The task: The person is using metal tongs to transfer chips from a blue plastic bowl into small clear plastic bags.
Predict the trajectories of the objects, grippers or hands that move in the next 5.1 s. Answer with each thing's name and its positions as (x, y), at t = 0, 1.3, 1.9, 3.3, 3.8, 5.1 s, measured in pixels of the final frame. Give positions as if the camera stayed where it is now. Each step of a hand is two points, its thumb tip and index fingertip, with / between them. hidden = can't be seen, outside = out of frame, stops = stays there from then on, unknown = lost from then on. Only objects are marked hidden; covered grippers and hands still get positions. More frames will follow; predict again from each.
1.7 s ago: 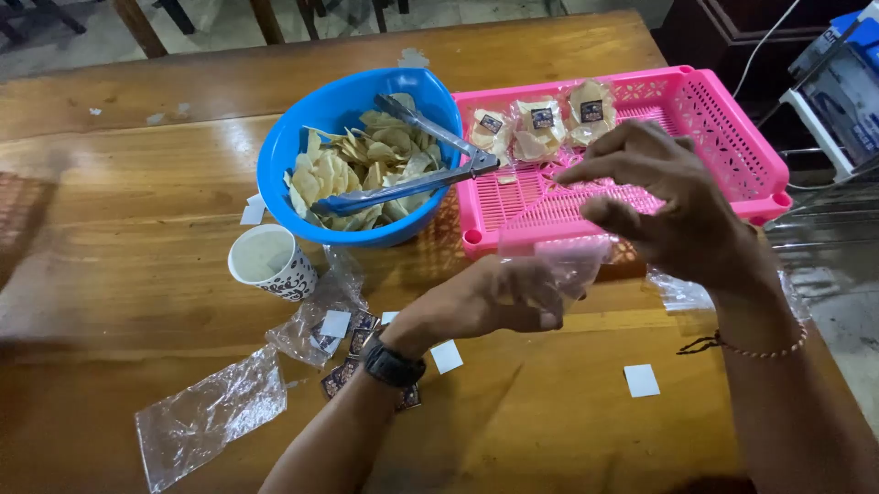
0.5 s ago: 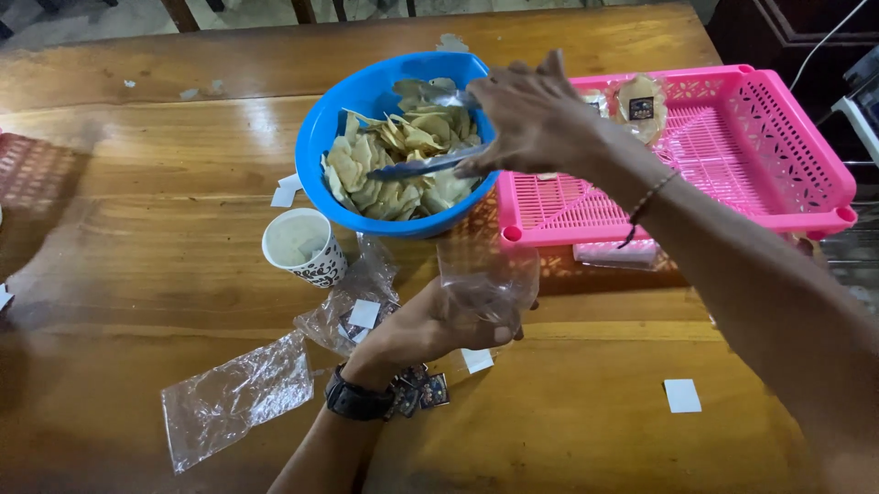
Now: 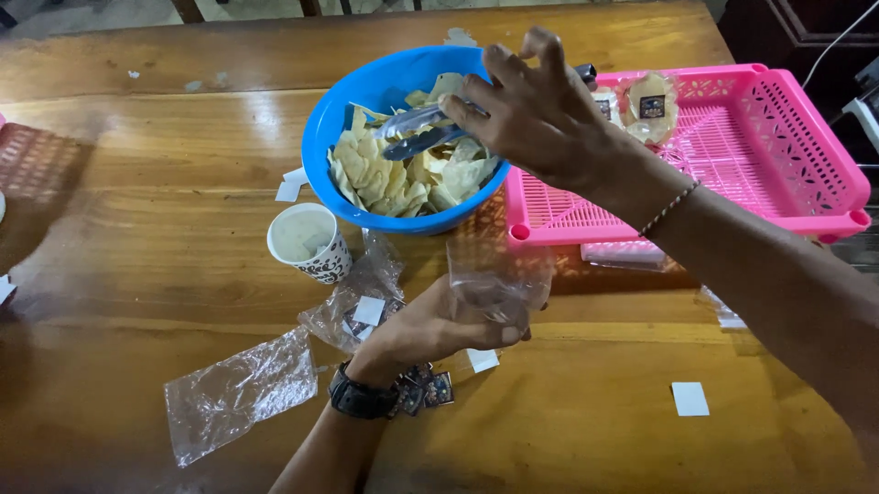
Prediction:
metal tongs: (460, 117) (583, 127) (676, 172) (699, 230) (723, 226) (750, 241)
small clear plastic bag: (499, 281) (471, 258) (489, 257) (538, 252) (543, 239) (631, 255)
pale yellow chips: hidden (449, 109) (523, 158) (552, 230) (579, 217) (606, 261)
left hand: (520, 337)/(528, 320) (501, 281)/(519, 241) (518, 270)/(530, 246) (569, 267)/(574, 265) (565, 263)/(575, 239) (634, 297)/(675, 219)
right hand: (494, 108)/(455, 92) (599, 158)/(581, 117) (699, 204)/(684, 146) (730, 260)/(703, 205) (748, 265)/(725, 190) (759, 272)/(724, 214)

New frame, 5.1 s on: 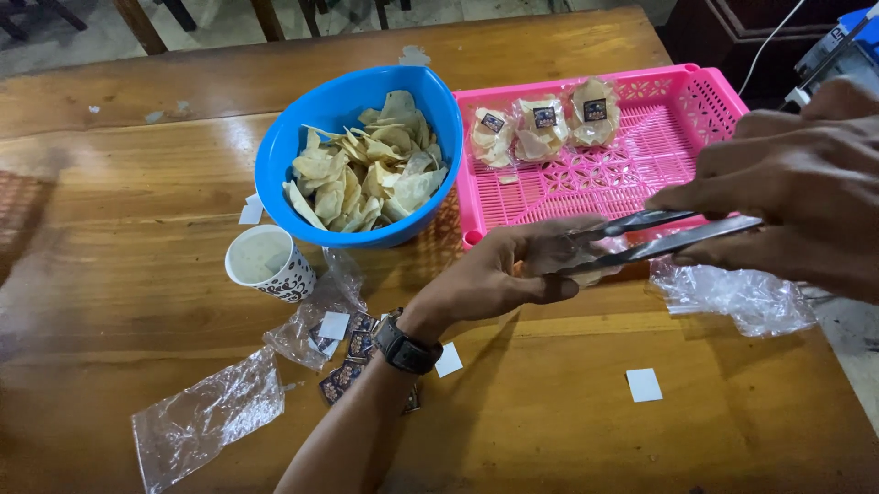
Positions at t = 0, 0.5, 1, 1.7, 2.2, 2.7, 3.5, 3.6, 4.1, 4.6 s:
metal tongs: (666, 233) (654, 248) (657, 241) (649, 135) (605, 141) (538, 103) (457, 105) (454, 104) (483, 95) (467, 118)
small clear plastic bag: (566, 254) (563, 270) (563, 267) (543, 242) (548, 239) (549, 239) (541, 235) (537, 235) (530, 226) (530, 229)
pale yellow chips: (544, 261) hidden hidden (506, 292) (509, 288) (507, 287) (498, 284) (496, 282) stops
left hand: (572, 293)/(602, 218) (555, 319)/(568, 249) (546, 320)/(572, 275) (525, 304)/(543, 274) (527, 303)/(548, 280) (524, 303)/(546, 276) (512, 298)/(537, 273) (509, 295)/(535, 272) (511, 287)/(531, 262) (511, 292)/(531, 263)
right hand: (681, 260)/(649, 209) (689, 274)/(644, 209) (694, 273)/(656, 215) (669, 201)/(667, 78) (610, 201)/(616, 121) (569, 140)/(562, 63) (463, 120)/(455, 89) (469, 125)/(448, 89) (485, 118)/(483, 82) (473, 140)/(470, 99)

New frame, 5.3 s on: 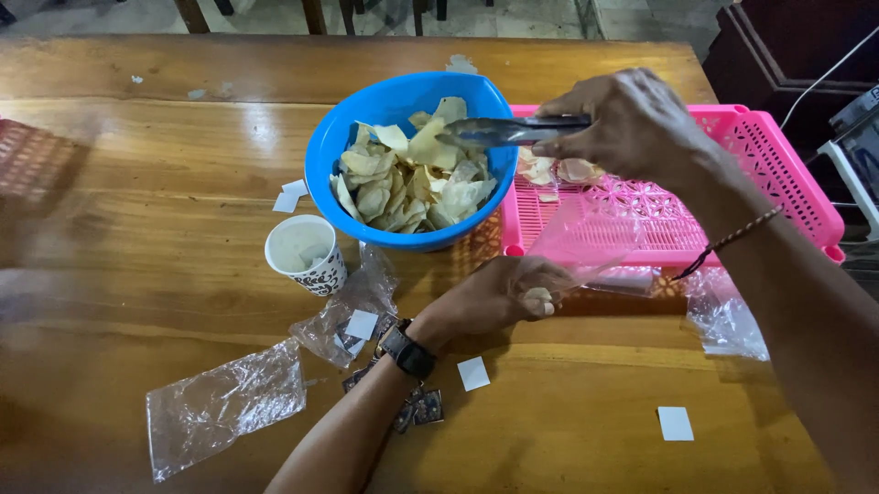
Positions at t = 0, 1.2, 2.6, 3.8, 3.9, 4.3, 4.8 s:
metal tongs: (536, 129) (535, 160) (798, 190) (741, 234) (740, 234) (718, 219) (676, 205)
pale yellow chips: (433, 143) (423, 168) (627, 192) (583, 266) (583, 267) (584, 255) (571, 249)
left hand: (553, 312)/(576, 285) (553, 311)/(584, 288) (556, 307)/(572, 277) (565, 303)/(571, 293) (567, 303)/(569, 292) (577, 297)/(593, 275) (573, 286)/(599, 280)
right hand: (538, 151)/(540, 117) (536, 190)/(533, 143) (828, 219)/(791, 164) (770, 261)/(744, 206) (766, 259)/(743, 207) (752, 259)/(731, 183) (680, 280)/(685, 197)

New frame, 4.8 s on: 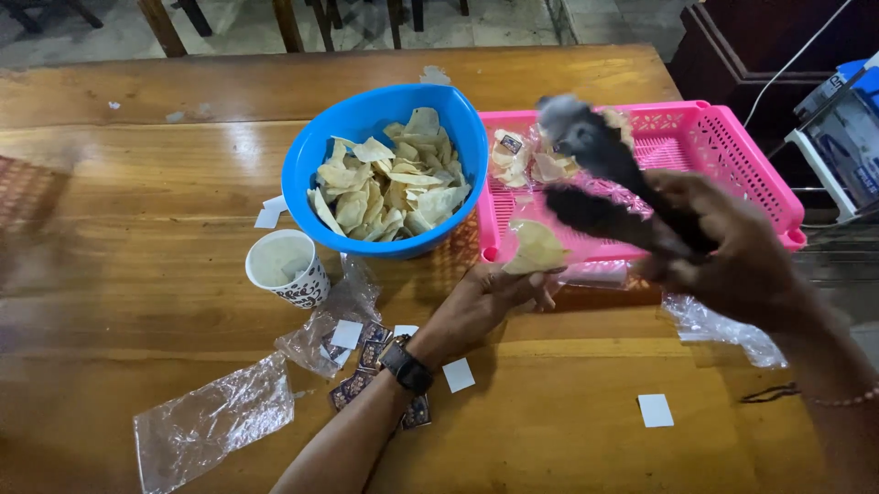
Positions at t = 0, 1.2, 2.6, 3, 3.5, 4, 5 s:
metal tongs: (632, 199) (590, 175) (573, 249) (572, 261) (630, 180) (560, 257) (571, 290)
small clear plastic bag: (538, 250) (552, 257) (540, 299) (551, 280) (564, 257) (561, 300) (572, 297)
pale yellow chips: (536, 247) (548, 258) (531, 300) (533, 293) (535, 285) (539, 303) (535, 319)
left hand: (540, 282)/(566, 275) (545, 321)/(542, 289) (547, 317)/(550, 282) (544, 321)/(545, 295) (531, 305)/(537, 277) (550, 317)/(542, 314) (556, 366)/(554, 340)
right hand: (639, 270)/(641, 191) (609, 229)/(612, 216) (624, 293)/(610, 246) (607, 293)/(604, 263) (636, 244)/(645, 222) (606, 279)/(607, 272) (611, 302)/(590, 286)

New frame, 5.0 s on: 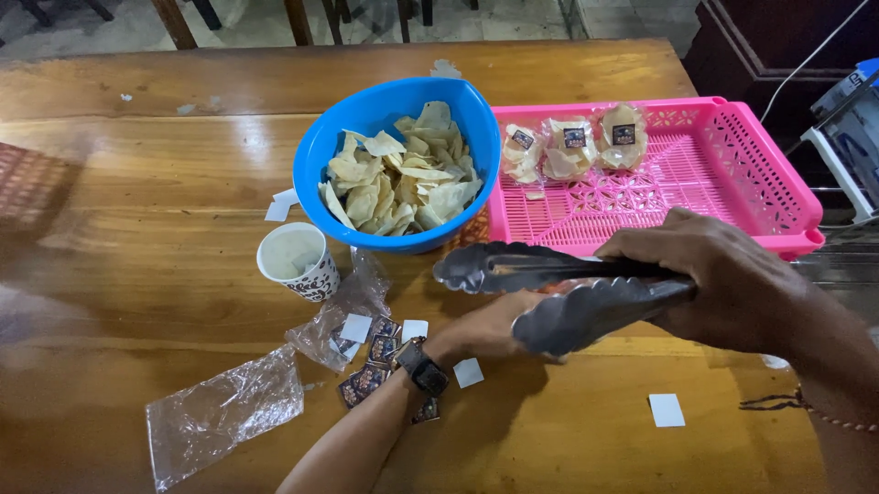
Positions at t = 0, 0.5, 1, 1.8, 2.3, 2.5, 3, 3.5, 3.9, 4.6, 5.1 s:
metal tongs: (584, 285) (689, 165) (586, 156) (506, 108) (484, 124) (496, 120) (511, 103) (511, 118) (525, 117) (526, 123) (554, 102)
small clear plastic bag: (584, 293) (590, 291) (586, 286) (554, 279) (546, 280) (538, 274) (545, 276) (541, 270) (543, 270) (546, 273) (521, 272)
pale yellow chips: (545, 315) (543, 324) (539, 317) (513, 308) (508, 308) (503, 297) (510, 304) (504, 304) (503, 305) (504, 306) (502, 299)
round pale yellow chip: hidden hidden hidden hidden hidden hidden hidden hidden hidden (440, 134) (440, 97)
left hand: (566, 362)/(565, 336) (558, 345)/(580, 324) (557, 341)/(576, 315) (533, 325)/(553, 300) (527, 321)/(545, 295) (526, 309)/(540, 282) (532, 322)/(546, 295) (525, 321)/(540, 292) (526, 322)/(529, 309) (525, 324)/(539, 305) (528, 317)/(537, 299)
right hand: (625, 298)/(604, 282) (753, 218)/(668, 217) (583, 200)/(607, 129) (500, 138)/(525, 94) (480, 141)/(495, 105) (489, 141)/(510, 109) (495, 128)/(535, 114) (490, 140)/(532, 119) (510, 139)/(546, 124) (507, 137)/(536, 109) (542, 125)/(574, 102)

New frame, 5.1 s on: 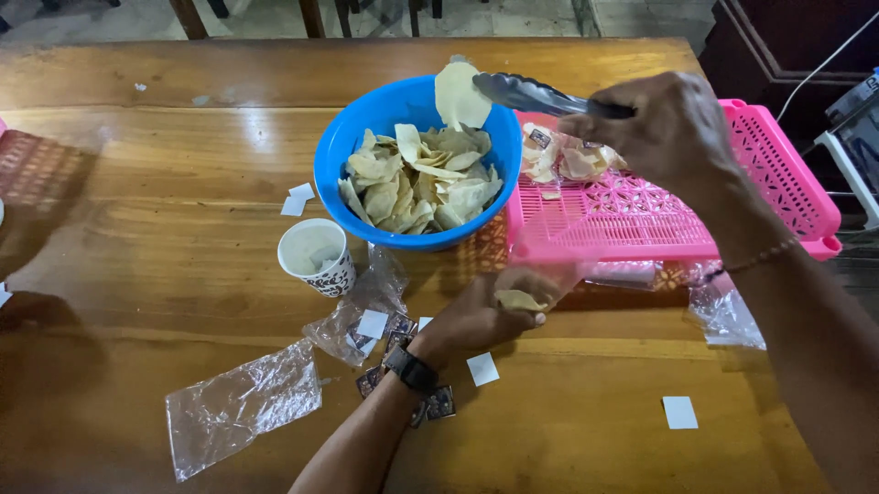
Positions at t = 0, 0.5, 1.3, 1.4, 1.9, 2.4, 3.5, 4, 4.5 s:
metal tongs: (577, 104) (712, 178) (660, 260) (660, 259) (680, 164) (575, 260) (648, 165) (589, 198) (567, 211)
small clear plastic bag: (538, 274) (535, 260) (537, 277) (540, 277) (539, 273) (545, 293) (574, 264) (571, 271) (568, 288)
pale yellow chips: (519, 301) (514, 293) (517, 298) (520, 299) (522, 296) (528, 300) (534, 280) (537, 290) (559, 295)
round pale yellow chip: (461, 96) (566, 160) (531, 282) (534, 286) (532, 280) (537, 293) (543, 272) (543, 279) (565, 287)
left hand: (545, 320)/(554, 301) (534, 313)/(549, 292) (541, 316)/(537, 313) (543, 316)/(544, 308) (548, 312)/(548, 321) (550, 323)/(545, 323) (536, 295)/(541, 275) (551, 314)/(548, 266) (565, 332)/(571, 272)
right hand: (565, 127)/(596, 104) (724, 210)/(725, 178) (692, 294)/(694, 243) (695, 293)/(698, 234) (696, 271)/(709, 272) (609, 286)/(605, 276) (636, 231)/(662, 228) (618, 244)/(627, 250) (606, 269)/(615, 268)

